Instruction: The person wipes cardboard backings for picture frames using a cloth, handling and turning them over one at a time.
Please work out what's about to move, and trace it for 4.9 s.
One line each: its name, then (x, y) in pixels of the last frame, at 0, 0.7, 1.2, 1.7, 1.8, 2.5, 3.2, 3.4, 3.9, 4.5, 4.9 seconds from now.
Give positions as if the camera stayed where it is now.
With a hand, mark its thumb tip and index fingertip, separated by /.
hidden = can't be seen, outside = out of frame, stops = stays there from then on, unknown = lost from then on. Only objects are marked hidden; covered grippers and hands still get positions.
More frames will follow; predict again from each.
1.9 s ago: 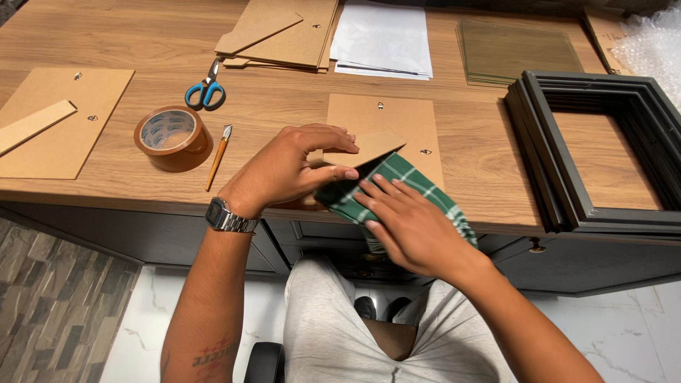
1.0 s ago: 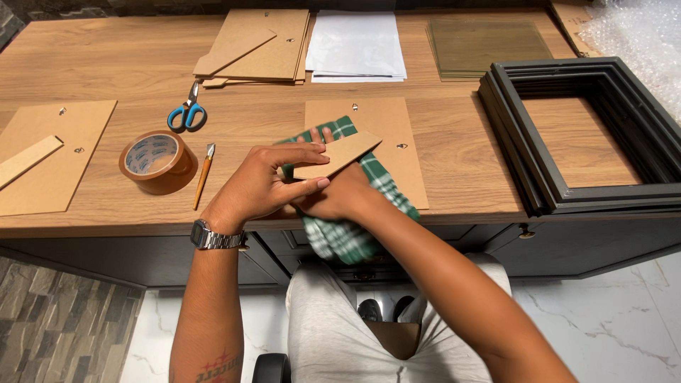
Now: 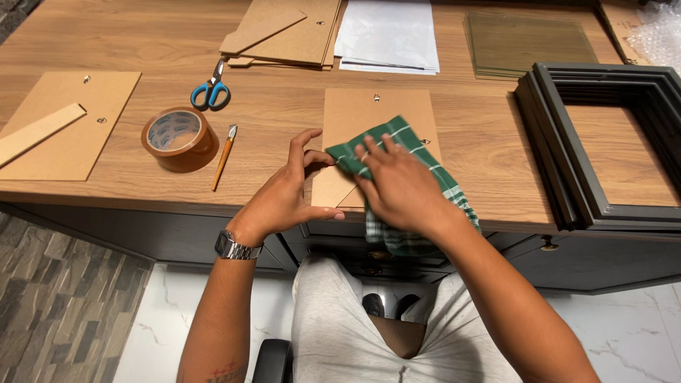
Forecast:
green plaid cloth: (402, 183) (446, 186) (499, 159) (422, 176) (420, 176) (497, 163) (404, 173) (408, 169) (386, 107) (386, 180) (391, 179)
tan cardboard frame backing with stand: (379, 147) (379, 145) (377, 148) (356, 77) (355, 88) (369, 146) (390, 149) (389, 149) (384, 151) (392, 148) (396, 148)
left hand: (341, 220)/(321, 131) (353, 220)/(360, 158) (333, 192)/(362, 162) (337, 156)/(347, 145) (354, 164)/(353, 148) (315, 161)/(311, 140) (363, 209)/(324, 165) (359, 212)/(332, 153) (356, 210)/(333, 157) (351, 223)/(323, 134) (360, 219)/(325, 133)
right hand: (361, 183)/(358, 152) (431, 158)/(433, 142) (542, 114)/(527, 140) (459, 122)/(443, 142) (448, 118)/(433, 142) (524, 114)/(512, 125) (366, 207)/(368, 168) (374, 189)/(371, 161) (343, 114)/(357, 89) (362, 205)/(344, 178) (360, 201)/(346, 175)

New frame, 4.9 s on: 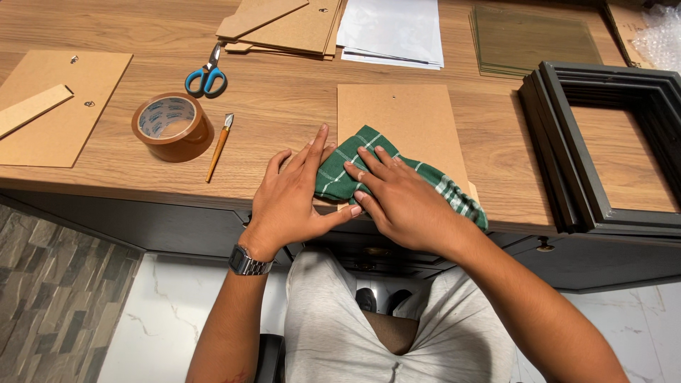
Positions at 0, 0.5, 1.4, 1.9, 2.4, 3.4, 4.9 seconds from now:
green plaid cloth: (392, 176) (467, 110) (481, 136) (484, 142) stops
tan cardboard frame backing with stand: (398, 144) (401, 148) (368, 148) (333, 98) (321, 86) (331, 92) (49, 101)
left hand: (358, 216)/(325, 126) (353, 211)/(352, 169) (328, 201)/(359, 172) (289, 186)/(305, 148) (315, 178)/(311, 157) (241, 162)/(241, 141) outside
right hand: (359, 197)/(345, 170) (438, 104)/(445, 90) (467, 141)/(467, 118) (498, 147)/(435, 157) (391, 160)/(386, 143) (394, 136)/(395, 115) (78, 145)/(95, 143)

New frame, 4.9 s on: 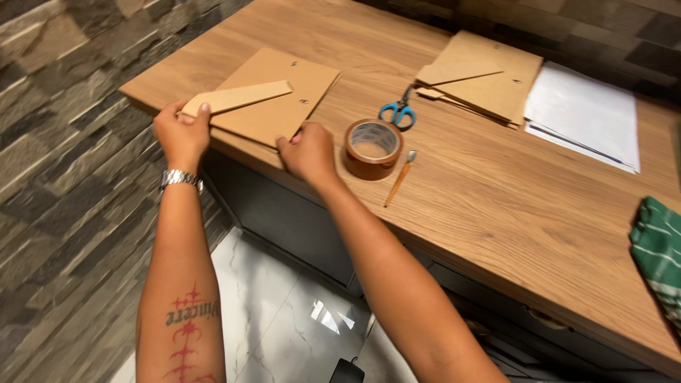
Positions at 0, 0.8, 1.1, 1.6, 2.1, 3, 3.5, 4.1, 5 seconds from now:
green plaid cloth: (662, 253) (662, 253) (662, 253) (662, 253) (662, 253) (662, 253) (662, 253) outside (604, 287)
pale cardboard frame backing with stand: (484, 77) (484, 77) (484, 77) (500, 76) (541, 111) (581, 223) (565, 222) (619, 234) (615, 227)
left hand: (206, 104)/(187, 97) (497, 117)/(509, 95) (482, 115)/(504, 97) (479, 106)/(494, 108) (551, 160)/(561, 145) (486, 222)/(475, 178) (498, 226)/(479, 185) (501, 287)/(522, 202) (508, 254)/(517, 208)
right hand: (284, 140)/(293, 141) (505, 195)/(505, 177) (560, 174)/(557, 160) (549, 174)/(544, 162) (569, 128)/(543, 132) (593, 287)/(604, 275) (616, 270)/(633, 258) (673, 235)/outside (579, 309)/(550, 269)

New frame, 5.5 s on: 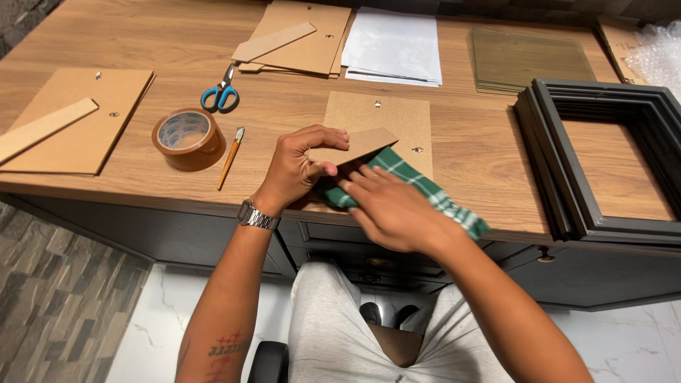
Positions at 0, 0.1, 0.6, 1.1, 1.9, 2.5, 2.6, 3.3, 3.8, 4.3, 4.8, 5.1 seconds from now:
green plaid cloth: (399, 189) (390, 178) (441, 190) (436, 161) (376, 115) (401, 124) (415, 84) (423, 144) (415, 124) (480, 132) (493, 131) (490, 129)
pale cardboard frame backing with stand: (378, 147) (379, 145) (375, 148) (371, 145) (368, 147) (385, 156) (388, 153) (385, 147) (387, 149) (392, 149) (388, 163) (384, 101)
left hand: (343, 174)/(348, 148) (341, 173)/(346, 149) (346, 190)/(347, 160) (339, 203)/(343, 182) (335, 203)/(341, 184) (341, 208)/(329, 133) (341, 204)/(339, 161) (342, 208)/(323, 124) (345, 204)/(343, 168) (383, 231)/(381, 173) (392, 225)/(400, 197) (323, 163)/(348, 143)
right hand: (353, 213)/(345, 188) (329, 203)/(340, 194) (402, 214)/(389, 183) (420, 138)/(438, 141) (333, 129)/(332, 107) (384, 115)/(391, 111) (412, 89)/(416, 93) (382, 155)/(376, 131) (380, 141)/(370, 122) (478, 108)/(473, 120) (506, 99)/(486, 109) (512, 95)/(495, 105)

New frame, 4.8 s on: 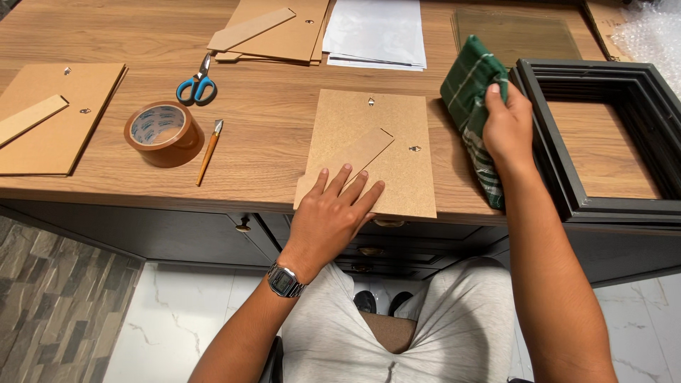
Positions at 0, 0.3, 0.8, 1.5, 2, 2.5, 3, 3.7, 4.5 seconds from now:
green plaid cloth: (476, 115) (472, 113) (417, 159) (467, 175) (482, 133) (409, 172) (421, 136) (360, 150) (357, 167)
pale cardboard frame backing with stand: (369, 151) (359, 86) (348, 87) (377, 152) (376, 152) (375, 151) (372, 150) stops
left hand: (376, 214)/(383, 186) (299, 154)/(324, 131) (312, 137)/(292, 112) (318, 180)/(308, 155) (337, 178)/(316, 155) (348, 228)/(307, 169) (334, 215)/(321, 183) (327, 203)/(317, 183) (333, 212)/(317, 204)
right hand: (487, 81)/(467, 92) (494, 77)/(477, 87) (432, 86)/(417, 107) (442, 130)/(449, 146) (500, 88)/(508, 104) (378, 196)/(374, 177) (378, 146)/(384, 117) (320, 172)/(311, 146) (325, 193)/(313, 162)

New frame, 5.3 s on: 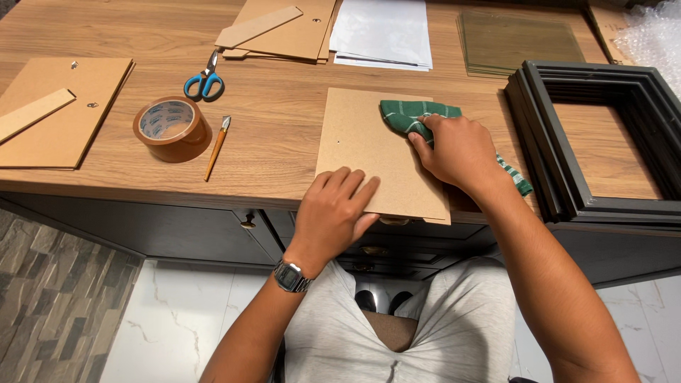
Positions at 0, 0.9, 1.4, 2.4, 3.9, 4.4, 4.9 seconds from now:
pale cardboard frame backing with stand: (381, 151) (325, 91) (314, 86) outside (58, 116) stops
left hand: (379, 216)/(376, 182) (272, 158)/(278, 142) (263, 166)/(268, 152) (27, 170)/outside (382, 327)/(381, 329) (409, 351)/(405, 350) (320, 204)/(323, 201)
right hand: (416, 141)/(423, 124) (439, 126)/(444, 115) (365, 153)/(361, 140) (79, 152)/(97, 129) unknown

